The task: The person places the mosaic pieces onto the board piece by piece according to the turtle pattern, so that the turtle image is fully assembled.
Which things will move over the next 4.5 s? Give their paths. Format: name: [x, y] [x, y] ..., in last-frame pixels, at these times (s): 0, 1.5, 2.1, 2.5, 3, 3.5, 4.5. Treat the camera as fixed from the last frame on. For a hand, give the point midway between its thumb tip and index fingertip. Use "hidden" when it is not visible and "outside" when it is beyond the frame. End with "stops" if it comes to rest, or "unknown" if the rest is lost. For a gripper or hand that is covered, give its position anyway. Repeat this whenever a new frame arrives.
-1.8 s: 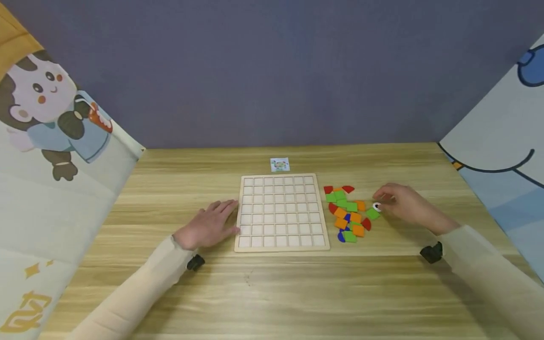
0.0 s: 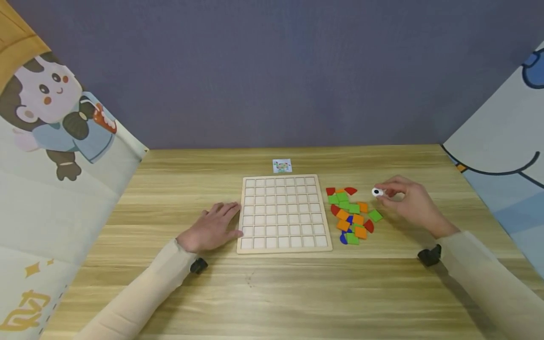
white eye tile: [377, 192] [272, 181] [250, 190] stops
right hand: [381, 195] [273, 182] [253, 192] [250, 193] [249, 194] [251, 190] [323, 177]

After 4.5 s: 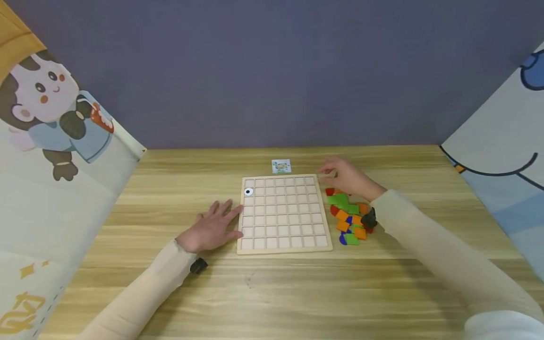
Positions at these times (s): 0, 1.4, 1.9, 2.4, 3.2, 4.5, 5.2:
green square tile: [343, 197] [343, 197] [343, 197] [340, 197] [281, 181] [247, 200] [251, 197]
right hand: [323, 177] [356, 197] [347, 201] [345, 199] [285, 184] [249, 203] [270, 192]

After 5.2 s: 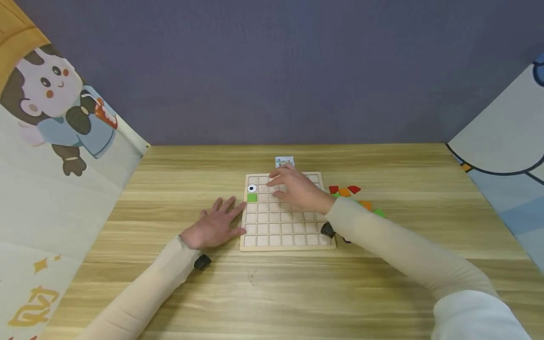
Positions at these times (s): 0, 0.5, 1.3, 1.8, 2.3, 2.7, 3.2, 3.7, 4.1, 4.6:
red quarter-circle tile: [333, 189] [333, 189] [334, 183] [332, 176] [331, 175] [331, 177] [329, 172] [330, 169] [296, 171] [268, 178]
right hand: [273, 191] [339, 177] [343, 185] [333, 182] [332, 178] [333, 179] [331, 176] [329, 174] [297, 175] [267, 182]

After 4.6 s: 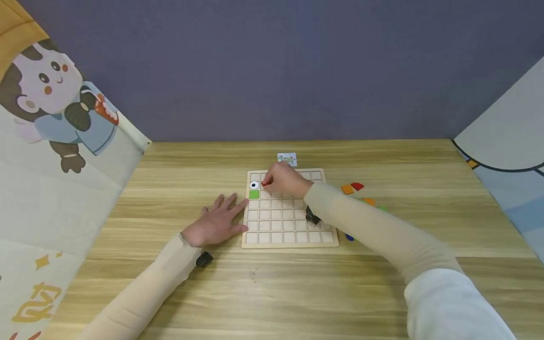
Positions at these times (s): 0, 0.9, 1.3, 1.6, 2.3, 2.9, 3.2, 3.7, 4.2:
green square tile: [350, 206] [350, 206] [350, 206] [350, 206] [350, 206] [350, 201] [350, 200] [327, 193] [285, 194]
right hand: [265, 187] [265, 190] [279, 181] [312, 178] [361, 203] [355, 204] [354, 203] [333, 197] [290, 196]

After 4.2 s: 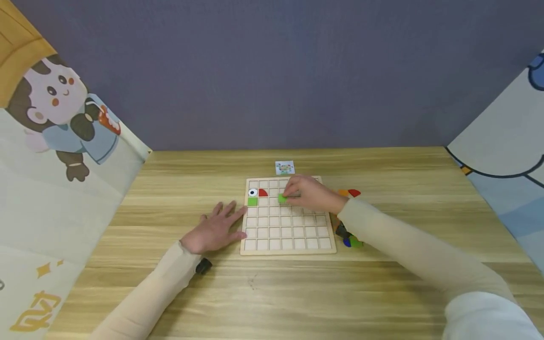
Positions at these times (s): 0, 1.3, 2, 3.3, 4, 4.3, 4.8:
green square tile: [282, 199] [264, 198] stops
green square tile: [335, 201] [335, 201] [335, 201] [335, 198] [314, 192] [286, 198] [265, 207]
right hand: [287, 201] [278, 195] [341, 183] [341, 201] [319, 195] [291, 201] [269, 211]

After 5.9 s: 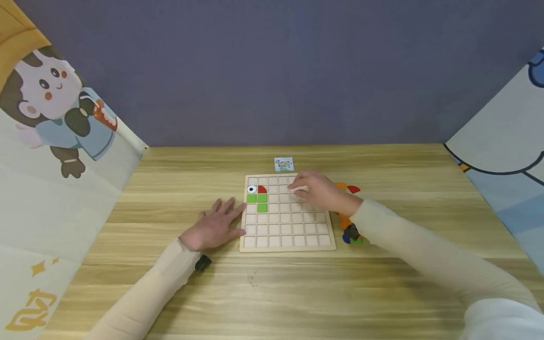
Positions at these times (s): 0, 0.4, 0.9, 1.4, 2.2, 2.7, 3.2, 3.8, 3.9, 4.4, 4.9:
red quarter-circle tile: [354, 189] [354, 189] [354, 189] [352, 189] [334, 193] [272, 216] [272, 216] [264, 220] [264, 221] [262, 221] [262, 217]
right hand: [294, 194] [341, 186] [358, 192] [356, 194] [336, 197] [288, 206] [272, 222] [265, 217] [265, 217] [261, 227] [262, 222]

